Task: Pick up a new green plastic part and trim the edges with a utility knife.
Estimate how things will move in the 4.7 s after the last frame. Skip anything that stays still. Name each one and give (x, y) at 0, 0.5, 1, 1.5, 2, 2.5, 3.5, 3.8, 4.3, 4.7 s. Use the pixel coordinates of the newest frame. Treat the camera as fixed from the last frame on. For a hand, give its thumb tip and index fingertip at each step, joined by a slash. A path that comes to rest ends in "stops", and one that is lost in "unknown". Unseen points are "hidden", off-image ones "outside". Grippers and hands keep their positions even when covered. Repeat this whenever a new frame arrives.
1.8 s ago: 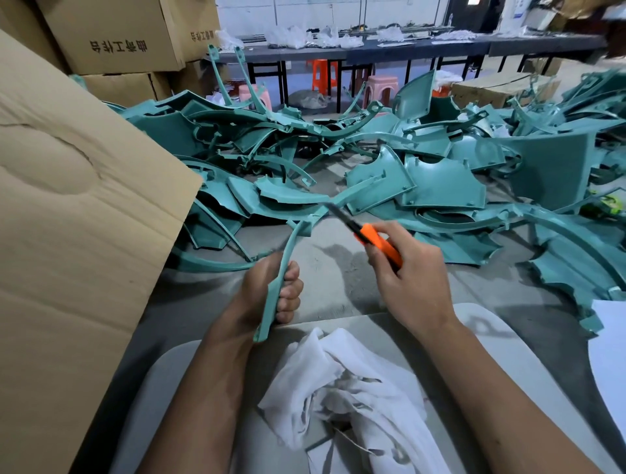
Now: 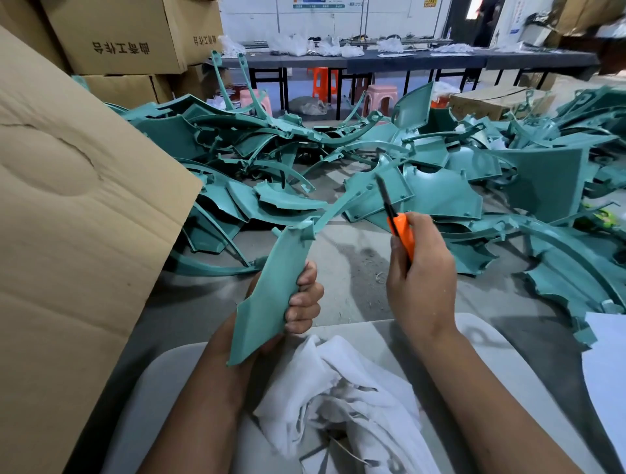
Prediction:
green plastic part: (276, 283) (265, 279) (309, 285) (335, 261) (310, 217) (316, 232) (324, 244) (307, 245) (243, 271) (247, 260)
orange utility knife: (400, 225) (347, 263) (396, 240) (395, 241) (343, 260) (419, 221) (386, 230) (387, 232) (405, 234) (395, 230)
left hand: (321, 260)/(329, 276) (301, 254)/(306, 271) (287, 240)/(286, 266) (325, 254)/(324, 239) (282, 245)/(301, 218) (301, 235)/(303, 231) (308, 245)/(308, 226) (294, 247)/(293, 227) (203, 260)/(214, 241) (202, 251)/(204, 229)
right hand: (400, 235)/(401, 227) (346, 269)/(340, 264) (379, 231)/(372, 249) (369, 237)/(368, 245) (341, 253)/(345, 278) (418, 222)/(413, 237) (388, 234)/(387, 250) (387, 235)/(387, 252) (402, 236)/(409, 259) (394, 233)/(392, 253)

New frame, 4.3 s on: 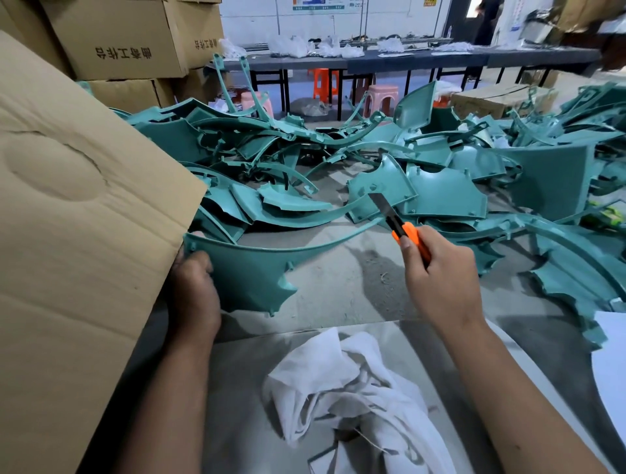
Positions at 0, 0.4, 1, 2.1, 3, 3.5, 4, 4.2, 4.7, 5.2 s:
green plastic part: (247, 274) (251, 263) (266, 267) (340, 240) (308, 213) (302, 212) (305, 218) (305, 216) (299, 220) (303, 207)
orange utility knife: (409, 235) (399, 230) (383, 245) (418, 236) (416, 236) (379, 252) (369, 257) (359, 271) (390, 249) (412, 225)
left hand: (208, 263)/(219, 244) (207, 254)/(208, 232) (224, 264)/(225, 267) (304, 243)/(314, 235) (287, 224)/(291, 222) (284, 223)/(288, 230) (289, 227)/(287, 245) (287, 226)/(287, 242) (282, 229)/(284, 230) (271, 216)/(269, 215)
right hand: (406, 236)/(414, 260) (398, 234)/(397, 253) (383, 245)/(392, 266) (390, 239)/(398, 244) (407, 232)/(419, 265) (367, 250)/(389, 276) (357, 256)/(376, 282) (345, 269)/(370, 291) (380, 247)/(400, 276) (415, 231)/(411, 227)

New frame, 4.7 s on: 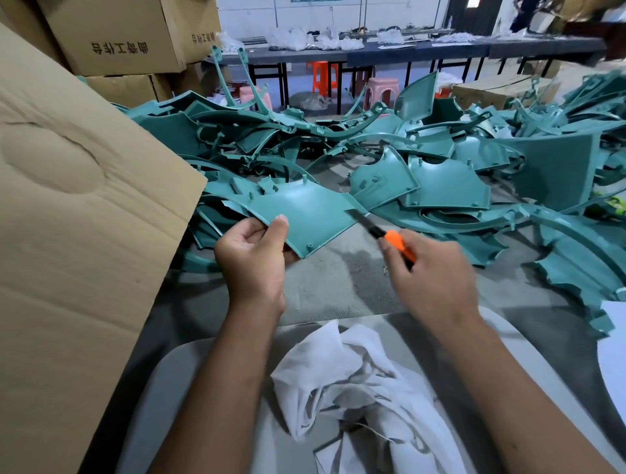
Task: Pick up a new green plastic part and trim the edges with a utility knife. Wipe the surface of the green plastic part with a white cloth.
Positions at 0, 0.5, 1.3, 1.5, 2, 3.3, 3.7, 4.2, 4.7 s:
green plastic part: (301, 212) (305, 198) (300, 212) (299, 211) (298, 214) (302, 217) (338, 211) (313, 186) (360, 182)
orange utility knife: (393, 240) (415, 216) (367, 258) (363, 261) (363, 258) (383, 265) (463, 314) stops
white cloth: (355, 389) (355, 389) (355, 389) (355, 389) (355, 389) (355, 389) (355, 389) (356, 264) (368, 296)
left hand: (284, 222)/(286, 222) (272, 208)/(271, 207) (284, 226)/(279, 217) (284, 226)/(278, 219) (281, 227)/(277, 220) (289, 230)/(284, 219) (318, 233)/(310, 237) (292, 214)/(280, 196) (334, 212)/(321, 189)
right hand: (383, 238)/(404, 268) (418, 222)/(415, 218) (373, 248)/(378, 264) (368, 252)/(375, 269) (367, 251)/(373, 267) (382, 255)/(390, 265) (351, 370)/(331, 334) (377, 250)/(378, 226) (346, 248)/(354, 272)

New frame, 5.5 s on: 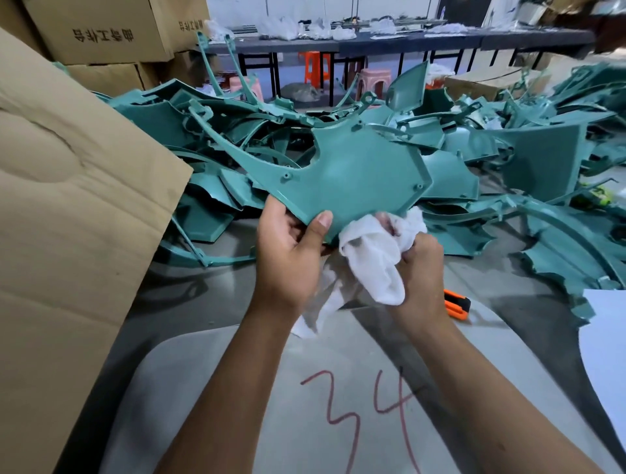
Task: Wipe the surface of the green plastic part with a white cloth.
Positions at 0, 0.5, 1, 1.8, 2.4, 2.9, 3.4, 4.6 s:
green plastic part: (352, 176) (341, 191) (347, 181) (320, 197) (318, 207) (350, 225) (315, 206) (337, 238)
white cloth: (370, 259) (389, 238) (396, 224) (384, 232) (377, 232) (415, 212) (368, 231) (389, 236)
left hand: (324, 216)/(311, 190) (327, 224)/(309, 201) (328, 224)/(307, 199) (310, 206)/(286, 179) (311, 209)/(306, 195) (339, 234)/(350, 222) (292, 221)/(290, 209) (307, 219)/(317, 215)
right hand: (384, 237)/(385, 248) (383, 241)/(394, 199) (382, 227)/(385, 244) (402, 236)/(410, 257) (378, 242)/(391, 256) (405, 219)/(401, 233) (349, 245)/(361, 255) (371, 215)/(370, 241)

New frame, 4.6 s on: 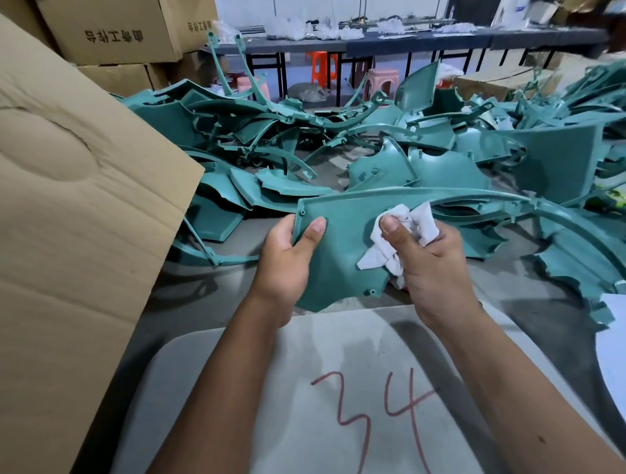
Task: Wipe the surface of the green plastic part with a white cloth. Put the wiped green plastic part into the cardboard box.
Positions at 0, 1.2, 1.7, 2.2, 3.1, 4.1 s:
green plastic part: (347, 239) (293, 243) (328, 238) (356, 258) (329, 241) (247, 182)
white cloth: (401, 237) (531, 178) (393, 206) (359, 225) (375, 223) (364, 365)
left hand: (318, 220)/(327, 216) (266, 220)/(273, 224) (301, 211)/(295, 215) (353, 229)/(344, 230) (332, 242)/(330, 245) (202, 220)/(248, 233)
right hand: (382, 216)/(382, 242) (508, 191)/(504, 199) (404, 201)/(403, 220) (379, 212)/(362, 199) (396, 219)/(372, 207) (332, 275)/(328, 303)

